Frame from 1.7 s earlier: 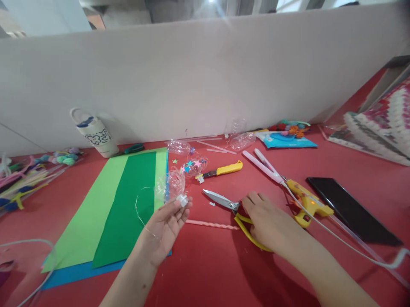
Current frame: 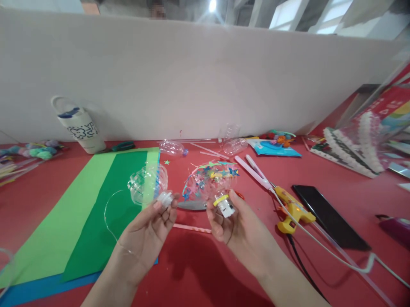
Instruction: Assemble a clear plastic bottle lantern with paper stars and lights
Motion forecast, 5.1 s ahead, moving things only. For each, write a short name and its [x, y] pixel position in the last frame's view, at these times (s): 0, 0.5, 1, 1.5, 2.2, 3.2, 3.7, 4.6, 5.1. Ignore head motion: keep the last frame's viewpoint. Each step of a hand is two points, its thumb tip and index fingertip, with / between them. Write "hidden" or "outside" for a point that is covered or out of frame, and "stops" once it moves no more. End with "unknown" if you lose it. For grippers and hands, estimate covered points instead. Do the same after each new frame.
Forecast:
clear cut plastic bottle lantern: [149, 185] [153, 185] [161, 185] [164, 184] [164, 185] [163, 185] [164, 185] [164, 185] [174, 190]
star-decorated bottle lantern with yellow ring: [211, 182] [213, 181] [214, 181] [215, 181] [216, 180] [221, 181] [218, 181] [217, 182] [211, 175]
wire string light with white battery box: [165, 200] [168, 201] [172, 201] [171, 201] [172, 201] [172, 202] [173, 202] [173, 202] [181, 209]
left hand: [161, 205]/[163, 195] [164, 206]/[164, 197] [175, 206]/[171, 198] [174, 206]/[172, 198] [174, 205]/[171, 199] [173, 206]/[170, 200] [173, 206]/[171, 200] [172, 206]/[170, 200] [180, 215]/[180, 209]
right hand: [227, 189]/[212, 205] [226, 191]/[209, 202] [227, 191]/[214, 198] [227, 191]/[210, 199] [228, 191]/[212, 199] [230, 197]/[221, 201] [229, 198]/[217, 205] [228, 197]/[216, 205] [214, 187]/[215, 186]

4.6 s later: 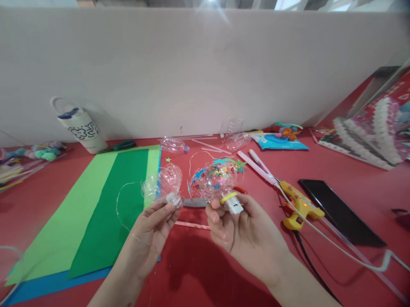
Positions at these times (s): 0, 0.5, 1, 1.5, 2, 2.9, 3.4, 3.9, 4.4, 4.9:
clear cut plastic bottle lantern: [164, 182] [173, 188] [177, 188] [177, 188] [182, 191] [188, 192] [178, 191] [177, 189] [185, 191] [180, 194]
star-decorated bottle lantern with yellow ring: [217, 178] [212, 171] [202, 179] [198, 178] stops
wire string light with white battery box: [173, 200] [181, 207] [185, 208] [185, 209] [189, 215] [194, 219] [191, 210] [188, 207] [189, 211] [186, 222]
left hand: [173, 204]/[171, 198] [180, 213]/[180, 207] [181, 209]/[186, 206] [183, 209]/[187, 207] [188, 212]/[190, 212] [190, 212]/[196, 213] [188, 210]/[187, 208] [186, 207]/[186, 204] [186, 208]/[194, 208] [181, 207]/[187, 209]
right hand: [229, 194]/[217, 203] [216, 184]/[217, 183] [209, 186]/[210, 181] [211, 195]/[207, 189] [206, 214]/[198, 213] [204, 214]/[203, 217] [195, 214]/[196, 215] [196, 214]/[192, 213] [202, 214]/[200, 218] [191, 226]/[182, 224]

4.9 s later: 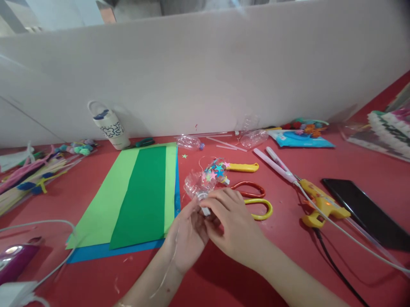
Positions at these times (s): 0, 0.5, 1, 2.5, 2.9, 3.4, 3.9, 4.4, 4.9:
clear cut plastic bottle lantern: [200, 186] [202, 187] [230, 171] [219, 192] [218, 191] [215, 191] [215, 189] [217, 190] [216, 193]
wire string light with white battery box: [206, 211] [206, 207] [207, 203] stops
left hand: [200, 198]/[207, 200] [207, 200]/[218, 201] [207, 200]/[208, 204] [217, 207]/[227, 213] [215, 206]/[226, 212] [214, 206]/[223, 212] [212, 204]/[221, 209] [217, 209]/[225, 210] [220, 211]/[225, 213]
right hand: [211, 215]/[203, 212] [210, 207]/[211, 197] [246, 180]/[251, 176] [233, 202]/[232, 202] [232, 206]/[225, 208] [226, 204]/[222, 209] [232, 207]/[226, 205] [230, 207]/[225, 209] [229, 209]/[224, 208]

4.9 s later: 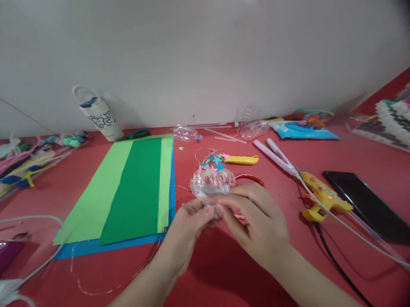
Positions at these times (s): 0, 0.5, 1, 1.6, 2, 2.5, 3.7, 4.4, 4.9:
clear cut plastic bottle lantern: [212, 187] [186, 168] [181, 166] [170, 164] [168, 168] [168, 168] [175, 168] stops
star-decorated bottle lantern with yellow ring: [214, 162] [214, 162] [214, 166] [231, 150] [227, 151] [224, 148] [227, 150] [228, 150] [225, 153]
left hand: [216, 206]/[222, 207] [183, 185]/[191, 186] [179, 181]/[186, 183] [172, 181]/[181, 178] [177, 187]/[194, 180] [178, 186]/[192, 180] [179, 186]/[190, 185] stops
right hand: [225, 203]/[220, 203] [243, 180]/[240, 182] [222, 184]/[215, 179] [232, 194]/[224, 171] [235, 194]/[229, 170] [238, 192]/[233, 168] [240, 192]/[234, 169] [247, 187]/[245, 162] [247, 187]/[245, 163]

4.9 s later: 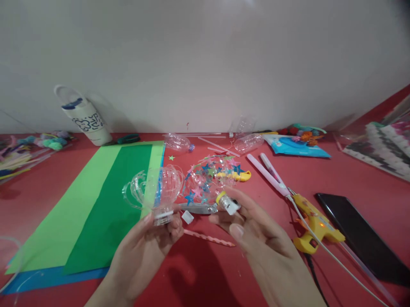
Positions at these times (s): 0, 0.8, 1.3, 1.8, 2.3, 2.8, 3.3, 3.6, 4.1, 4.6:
clear cut plastic bottle lantern: [154, 189] [177, 195] [181, 197] [186, 203] [189, 205] stops
left hand: [157, 212]/[175, 209] [177, 216]/[187, 218] [178, 218]/[190, 222] [187, 221]/[197, 224] [190, 223]/[199, 227] [191, 224]/[201, 229] [189, 223]/[203, 230] [188, 223]/[199, 231] [189, 225]/[203, 228] [191, 228]/[202, 234]
right hand: [233, 223]/[232, 192] [208, 205]/[207, 188] [220, 206]/[213, 205] [207, 222]/[194, 221] [212, 216]/[201, 212] [208, 222]/[201, 215] [203, 226]/[197, 232] [201, 229]/[193, 233] [207, 227]/[199, 227] [202, 231]/[196, 234]

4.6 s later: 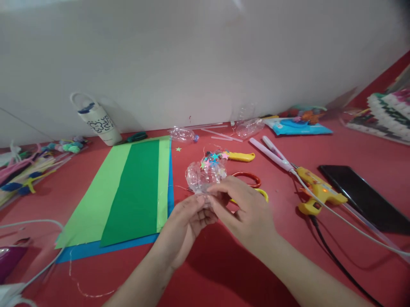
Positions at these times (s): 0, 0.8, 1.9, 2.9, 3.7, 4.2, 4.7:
left hand: [204, 196]/[214, 200] [207, 204]/[209, 192] [202, 195]/[211, 200] [207, 195]/[213, 198] [207, 196]/[212, 202] [205, 194]/[210, 201] [209, 200]/[206, 190]
right hand: [214, 196]/[209, 198] [220, 209]/[208, 212] [216, 195]/[208, 194] [218, 188]/[207, 178] [213, 195]/[208, 198] [212, 196]/[204, 199] [227, 201]/[209, 196]

